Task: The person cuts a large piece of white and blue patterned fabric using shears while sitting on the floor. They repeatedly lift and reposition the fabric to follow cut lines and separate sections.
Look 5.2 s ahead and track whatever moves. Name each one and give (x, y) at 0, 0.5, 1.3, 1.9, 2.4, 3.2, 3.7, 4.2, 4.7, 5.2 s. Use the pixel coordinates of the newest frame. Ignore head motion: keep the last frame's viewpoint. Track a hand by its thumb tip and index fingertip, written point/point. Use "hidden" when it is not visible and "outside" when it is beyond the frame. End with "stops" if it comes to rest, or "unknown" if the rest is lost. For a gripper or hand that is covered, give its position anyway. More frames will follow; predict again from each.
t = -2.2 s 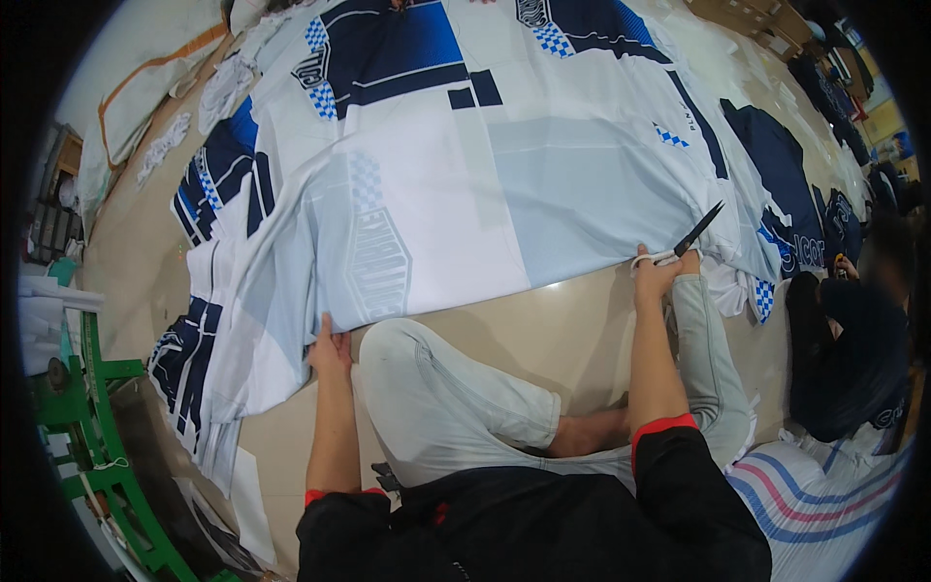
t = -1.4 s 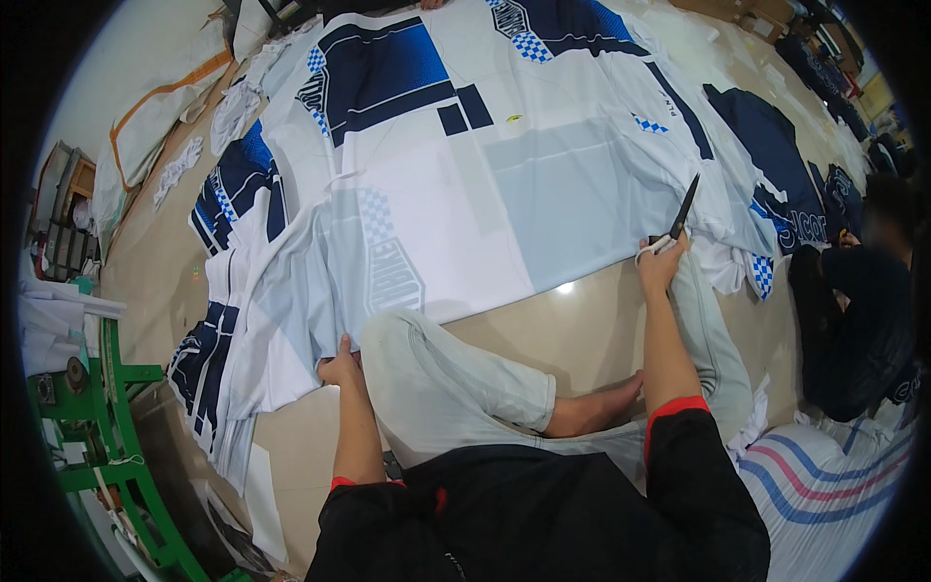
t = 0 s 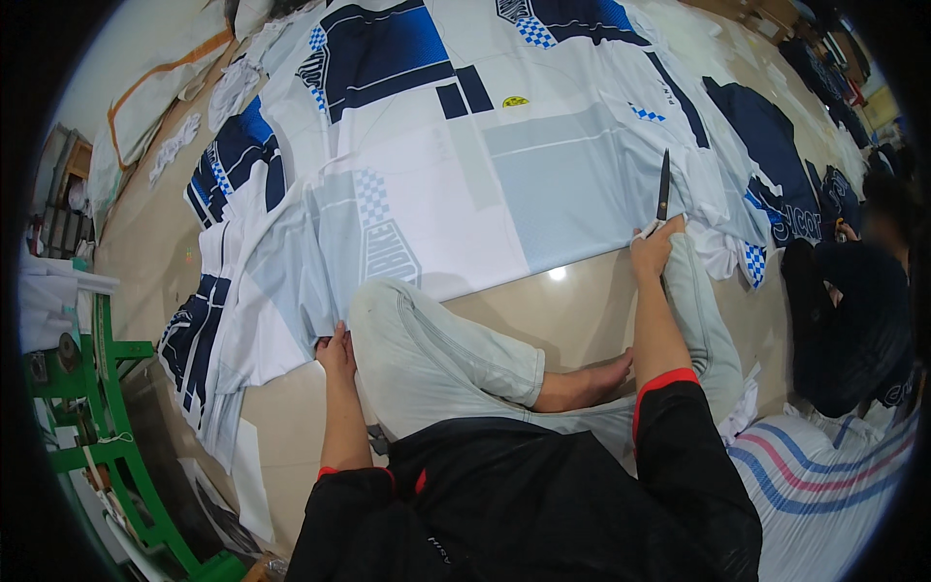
white-handled shears: (660, 211) (660, 210) (580, 338) (553, 314) (553, 317) (544, 292) (537, 271) (534, 250) (529, 231) (520, 209)
left hand: (342, 323)/(334, 325) (342, 330)/(333, 327) (500, 318)/(496, 276) (511, 324)/(513, 277) (512, 325)/(512, 282) (515, 324)/(515, 286) (515, 324)/(515, 289) (517, 324)/(515, 293) stops
right hand: (639, 230)/(670, 221) (638, 231)/(670, 221) (575, 356)/(581, 334) (552, 334)/(557, 315) (549, 340)/(556, 318) (539, 317)/(546, 299) (529, 287)/(540, 275) (525, 269)/(538, 258) (520, 244)/(534, 239) (513, 220)/(524, 220)

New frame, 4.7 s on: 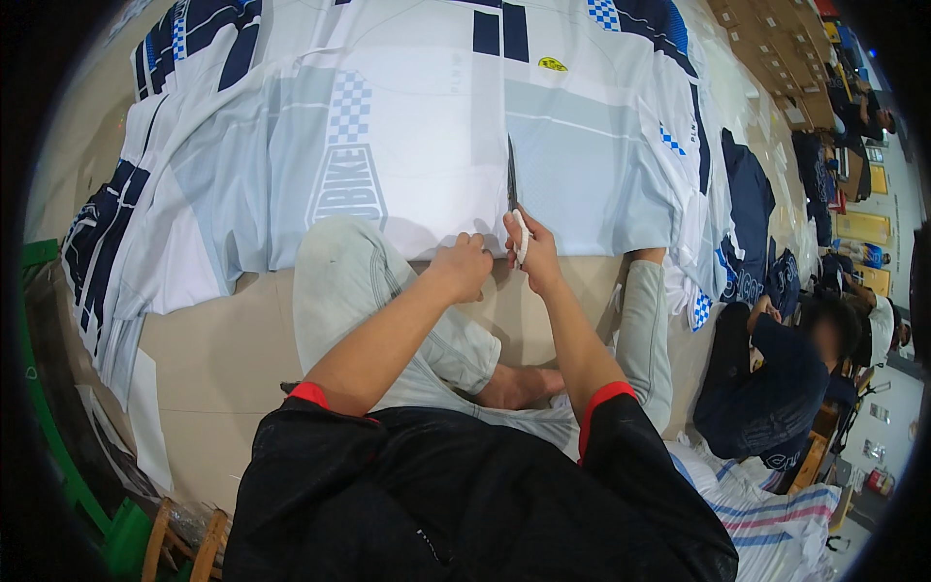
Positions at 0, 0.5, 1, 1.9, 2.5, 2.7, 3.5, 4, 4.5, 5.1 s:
white-handled shears: (515, 204) (514, 176) (513, 158) (514, 129) (514, 108) (516, 99) (512, 87) (510, 89) (586, 200) (585, 372)
large white and blue patterned fabric: (433, 105) (432, 102) (430, 100) (436, 90) (437, 87) (437, 87) (431, 86) (430, 85) (362, 81) (365, 53)
cut white and blue fabric panel: hidden hidden hidden hidden hidden hidden hidden hidden (633, 120) (697, 139)
left hand: (475, 300)/(477, 262) (479, 301)/(478, 266) (484, 300)/(479, 265) (485, 300)/(479, 266) (487, 302)/(480, 266) (488, 302)/(480, 266) (491, 303)/(481, 268) (492, 303)/(483, 269) (478, 283)/(477, 256) (452, 208)/(446, 205)
right hand: (506, 217)/(513, 212) (507, 189)/(511, 189) (508, 173)/(508, 177) (499, 139)/(505, 142) (500, 119)/(501, 127) (505, 112)/(504, 123) (504, 93)/(501, 106) (496, 104)/(501, 114) (569, 234)/(590, 222) (585, 397)/(597, 361)

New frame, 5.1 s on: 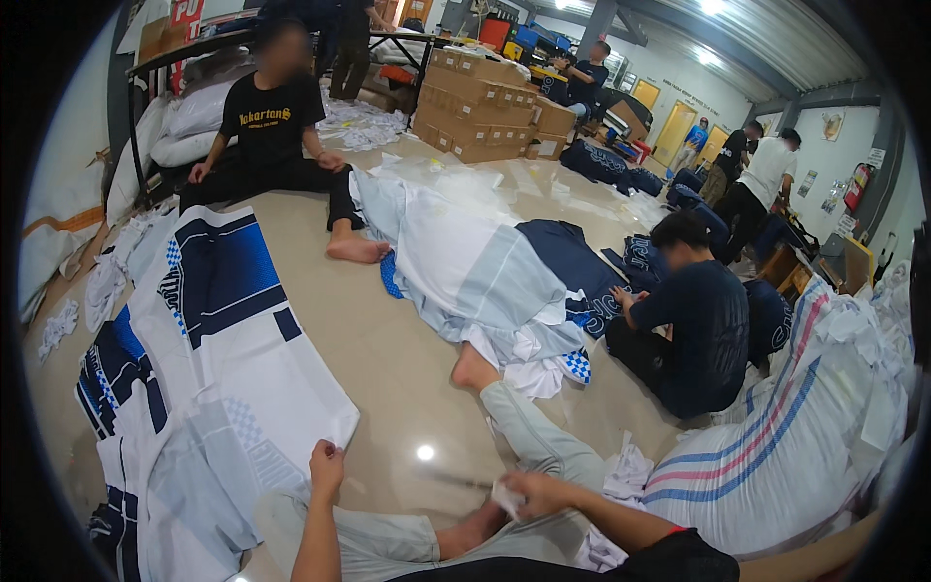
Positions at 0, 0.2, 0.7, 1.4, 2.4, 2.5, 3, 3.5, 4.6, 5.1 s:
white-handled shears: (480, 485) (527, 551) (499, 543) stops
large white and blue patterned fabric: (225, 378) (230, 380) (212, 434) (258, 374) (237, 429) (244, 429) (248, 452) (274, 419) (275, 376) (270, 373)
left hand: (341, 450)/(337, 450) (360, 428)/(356, 430) (458, 379)/(448, 375) (344, 421)/(341, 412) outside outside unknown
right hand: (525, 498)/(512, 470) (558, 564)/(547, 543) (403, 439)/(403, 417) (556, 281)/(585, 284) (593, 322)/(593, 309) (622, 333)/(624, 325) (681, 379)/(679, 373) (622, 310)/(620, 296) (406, 274)/(406, 258) (457, 397)/(446, 390)

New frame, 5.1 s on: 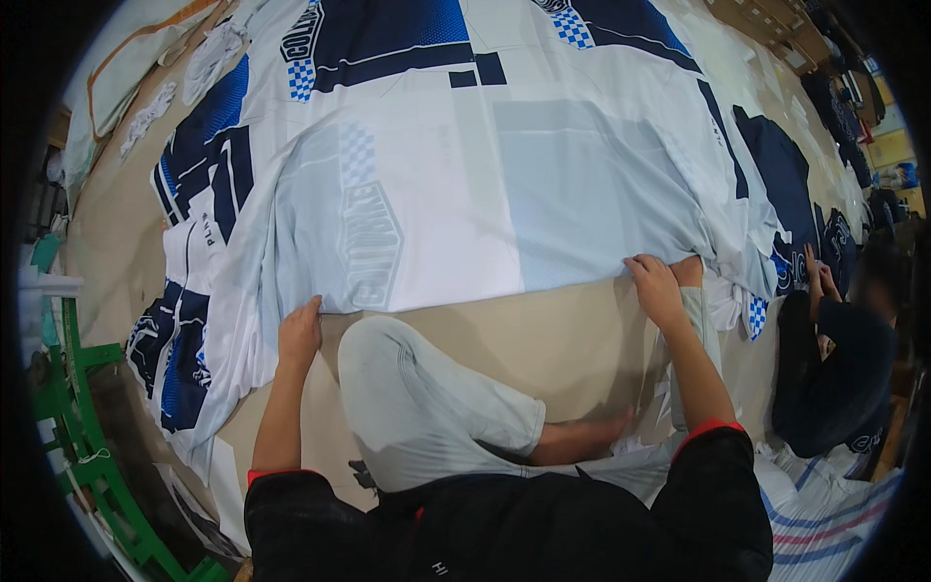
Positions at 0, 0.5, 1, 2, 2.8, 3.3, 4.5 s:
white-handled shears: (585, 474) (585, 474) (585, 474) (608, 502) (560, 363) (543, 339) (539, 313)
large white and blue patterned fabric: (422, 167) (418, 174) (413, 174) (423, 198) stops
left hand: (314, 321)/(317, 300) (316, 337)/(320, 324) (316, 336)/(319, 325) (484, 338)/(481, 304) (480, 341)/(489, 287) (481, 342)/(498, 293) (467, 331)/(500, 294)
right hand: (637, 278)/(630, 263) (642, 267)/(640, 264) (641, 267)/(639, 268) (610, 532)/(624, 502) (573, 376)/(561, 364) (541, 358)/(541, 336) (532, 334)/(541, 314)

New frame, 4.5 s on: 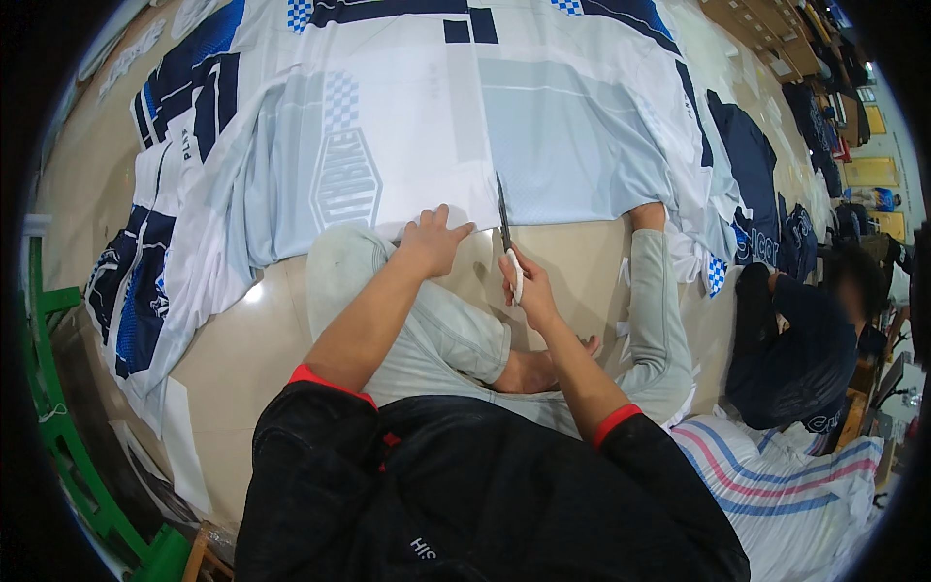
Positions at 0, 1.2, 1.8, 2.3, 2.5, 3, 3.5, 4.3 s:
white-handled shears: (508, 242) (507, 196) (504, 168) (501, 150) (499, 142) (497, 124) (491, 109) (488, 86)
large white and blue patterned fabric: (415, 102) (408, 94) (409, 89) (406, 89) (406, 87) (405, 83) stops
right hand: (500, 261)/(508, 247) (499, 206)/(501, 205) (496, 175)/(498, 182) (495, 153)/(496, 164) (488, 145)/(493, 156) (487, 123)/(488, 138) (485, 107)/(484, 122) (478, 83)/(480, 99)

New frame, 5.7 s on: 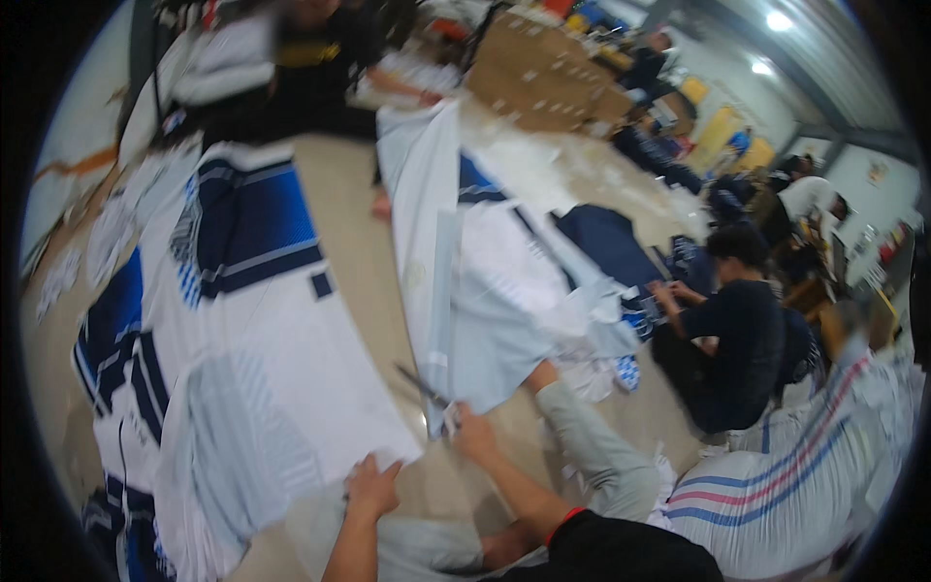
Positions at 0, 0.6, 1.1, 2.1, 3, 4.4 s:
white-handled shears: (441, 403) (689, 365) (536, 567) hidden hidden hidden
large white and blue patterned fabric: (255, 371) (233, 351) (234, 364) (299, 336) (320, 392) (325, 369)
cut white and blue fabric panel: (473, 276) (575, 281) (575, 281) hidden hidden hidden
left hand: (390, 493)/(398, 463) (371, 478)/(361, 459) (377, 430)/(371, 422) (414, 424)/(406, 413) (148, 503)/(128, 471) (98, 401)/(101, 396)
right hand: (447, 427)/(459, 402) (668, 356)/(691, 356) (573, 581)/(567, 551) (638, 290)/(649, 287) (658, 379)/(656, 375) (548, 272)/(569, 243)

